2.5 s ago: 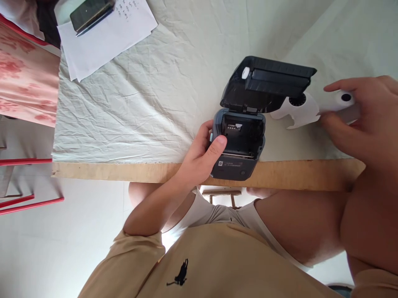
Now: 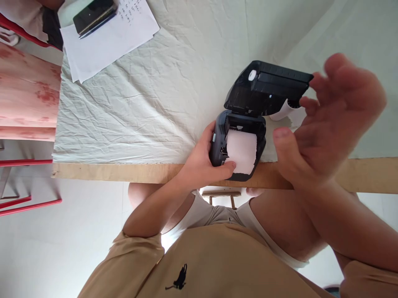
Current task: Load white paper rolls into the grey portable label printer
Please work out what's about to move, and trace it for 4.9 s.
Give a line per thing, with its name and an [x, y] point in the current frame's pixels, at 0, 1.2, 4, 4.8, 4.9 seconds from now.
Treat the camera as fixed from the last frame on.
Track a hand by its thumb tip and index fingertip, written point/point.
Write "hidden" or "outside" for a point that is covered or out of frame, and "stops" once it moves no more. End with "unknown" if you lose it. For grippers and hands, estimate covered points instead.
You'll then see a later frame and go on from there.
thin white paper roll with wide black core: [286, 109] [286, 109] [286, 109] [290, 118] [288, 118]
thick white paper roll with narrow core: [241, 148] hidden [357, 90] stops
left hand: [242, 167]/[226, 123] [215, 125]/[228, 129] [226, 133]/[230, 121] stops
right hand: [239, 158]/[240, 140] [236, 154]/[237, 113] [296, 119]/[318, 78] [282, 125]/[278, 108] [283, 128]/[274, 111]

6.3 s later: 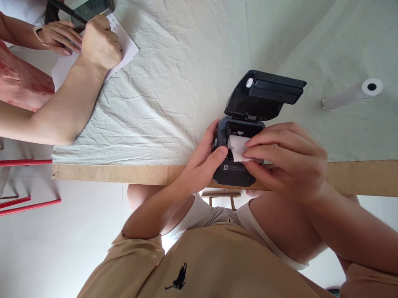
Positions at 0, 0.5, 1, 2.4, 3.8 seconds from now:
left hand: [222, 145]/[224, 118] [240, 176]/[218, 112] [243, 178]/[220, 113] [216, 128]/[232, 123] [230, 139]/[240, 130]
right hand: [243, 150]/[244, 161] [280, 135]/[295, 101] [263, 144]/[271, 106] [244, 159]/[245, 115] [260, 133]/[252, 142]

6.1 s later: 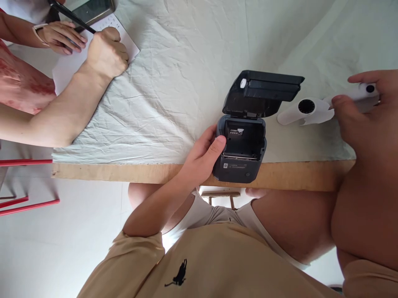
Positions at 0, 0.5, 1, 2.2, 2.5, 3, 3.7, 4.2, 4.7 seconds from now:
thick white paper roll with narrow core: hidden [342, 97] [286, 139] [243, 148] [242, 150] [244, 152] hidden hidden hidden
left hand: [226, 130]/[234, 130] [225, 130]/[234, 129] [234, 138]/[235, 126] [233, 146]/[237, 127] [245, 163]/[226, 114] [246, 175]/[222, 112] [239, 147]/[235, 130] [219, 135]/[234, 121] [226, 127]/[231, 137]

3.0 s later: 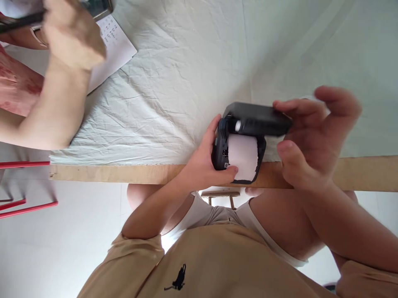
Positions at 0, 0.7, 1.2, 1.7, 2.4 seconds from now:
left hand: [245, 175]/[220, 112] [238, 147]/[233, 130] [218, 135]/[233, 121] [225, 127]/[230, 137] [223, 129]/[231, 136]
right hand: [264, 145]/[286, 103] [241, 155]/[240, 118] [242, 159]/[245, 116] [239, 166]/[248, 111] [260, 140]/[270, 153]

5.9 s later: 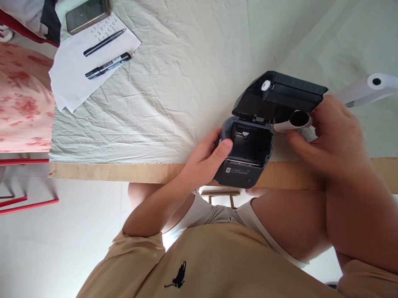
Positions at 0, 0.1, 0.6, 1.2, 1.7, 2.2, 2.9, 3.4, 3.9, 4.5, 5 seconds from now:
thin white paper roll with wide black core: [294, 122] [301, 119] [258, 148] [246, 143] [245, 148] [244, 154] [243, 160] hidden hidden hidden hidden
left hand: [242, 134]/[238, 138] [241, 135]/[239, 139] [246, 135]/[236, 142] [247, 136]/[235, 145] [246, 159]/[228, 115] [247, 175]/[223, 112] [240, 176]/[219, 114] [242, 158]/[227, 121] [232, 140]/[234, 126] [227, 123]/[229, 138] [234, 139]/[234, 139]
right hand: [285, 133]/[281, 114] [289, 129]/[296, 99] [263, 150]/[261, 154] [248, 141]/[249, 151] [253, 179]/[249, 175] [274, 134]/[283, 108] [253, 150]/[258, 144] [247, 158]/[245, 115] [244, 157]/[244, 117] [245, 164]/[253, 111] [250, 165]/[266, 117]

